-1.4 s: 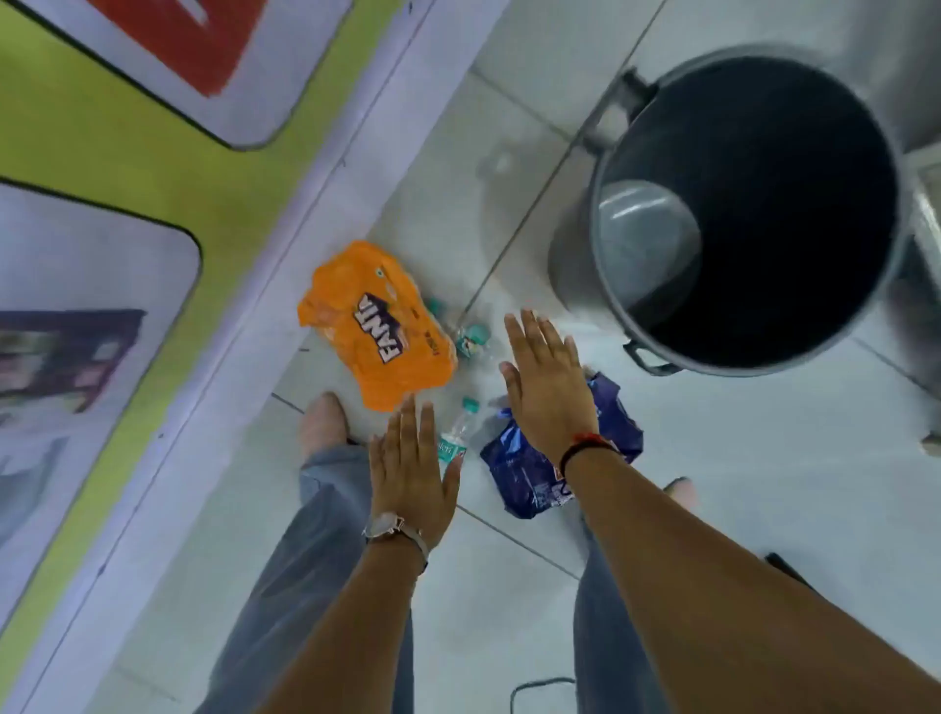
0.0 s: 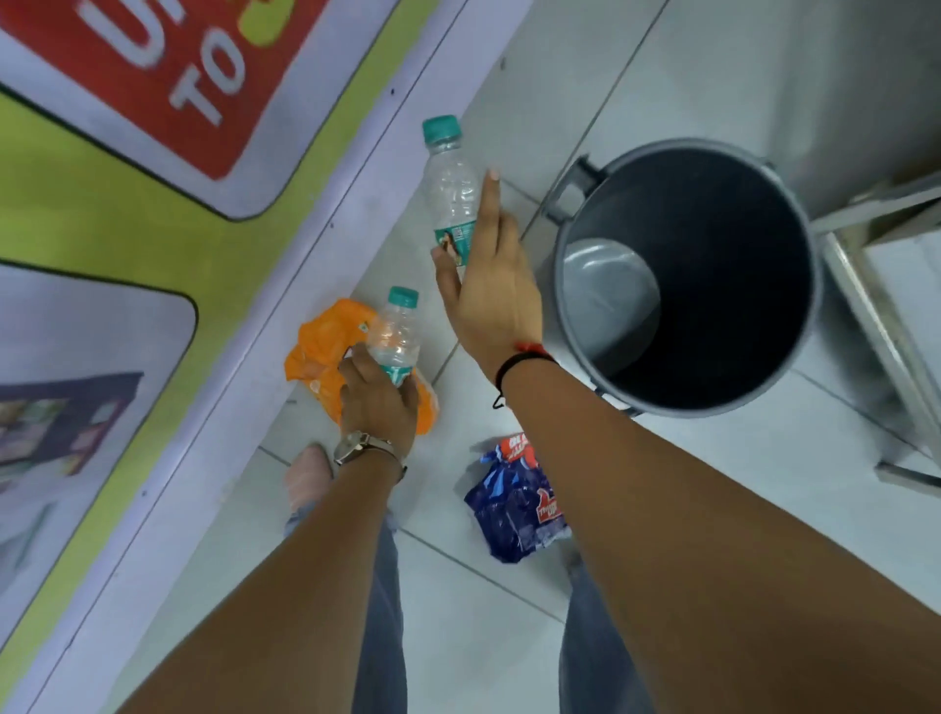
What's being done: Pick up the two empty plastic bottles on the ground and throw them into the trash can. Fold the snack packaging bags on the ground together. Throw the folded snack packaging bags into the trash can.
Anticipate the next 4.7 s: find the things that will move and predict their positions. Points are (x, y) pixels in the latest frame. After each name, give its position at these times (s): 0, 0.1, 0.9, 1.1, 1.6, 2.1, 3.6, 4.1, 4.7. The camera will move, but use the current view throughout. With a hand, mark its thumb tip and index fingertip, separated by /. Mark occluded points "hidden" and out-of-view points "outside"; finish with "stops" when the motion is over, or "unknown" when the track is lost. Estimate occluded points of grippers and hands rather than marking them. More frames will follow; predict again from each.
clear plastic bottle with teal cap: (393, 346) (397, 317) (622, 202) (601, 258) (591, 293) (591, 293) (591, 293) (591, 293) hidden
clear plastic bottle with teal cap: (454, 203) (517, 158) (692, 333) (692, 333) (692, 333) (692, 333) (692, 333) (692, 333) hidden
blue Thums Up wrapper: (522, 498) (522, 498) (522, 498) (522, 498) (522, 498) (542, 474) (414, 334) (454, 117) (682, 277)
orange Fanta wrapper: (341, 364) (341, 364) (341, 364) (341, 364) (341, 364) (341, 364) (332, 300) (312, 49) (586, 228)
left hand: (407, 376)/(357, 341) (414, 343)/(361, 301) (664, 255)/(648, 180) (641, 272)/(632, 202) (523, 477)/(487, 438) (544, 543)/(534, 479) (346, 350)/(383, 323) (360, 173)/(413, 108) (610, 299)/(650, 262)
right hand: (442, 243)/(494, 172) (510, 203)/(579, 128) (711, 339)/(764, 286) (721, 343)/(766, 294) (628, 505)/(626, 450) (595, 512)/(580, 485) (418, 384)/(416, 349) (502, 202)/(484, 129) (680, 350)/(676, 295)

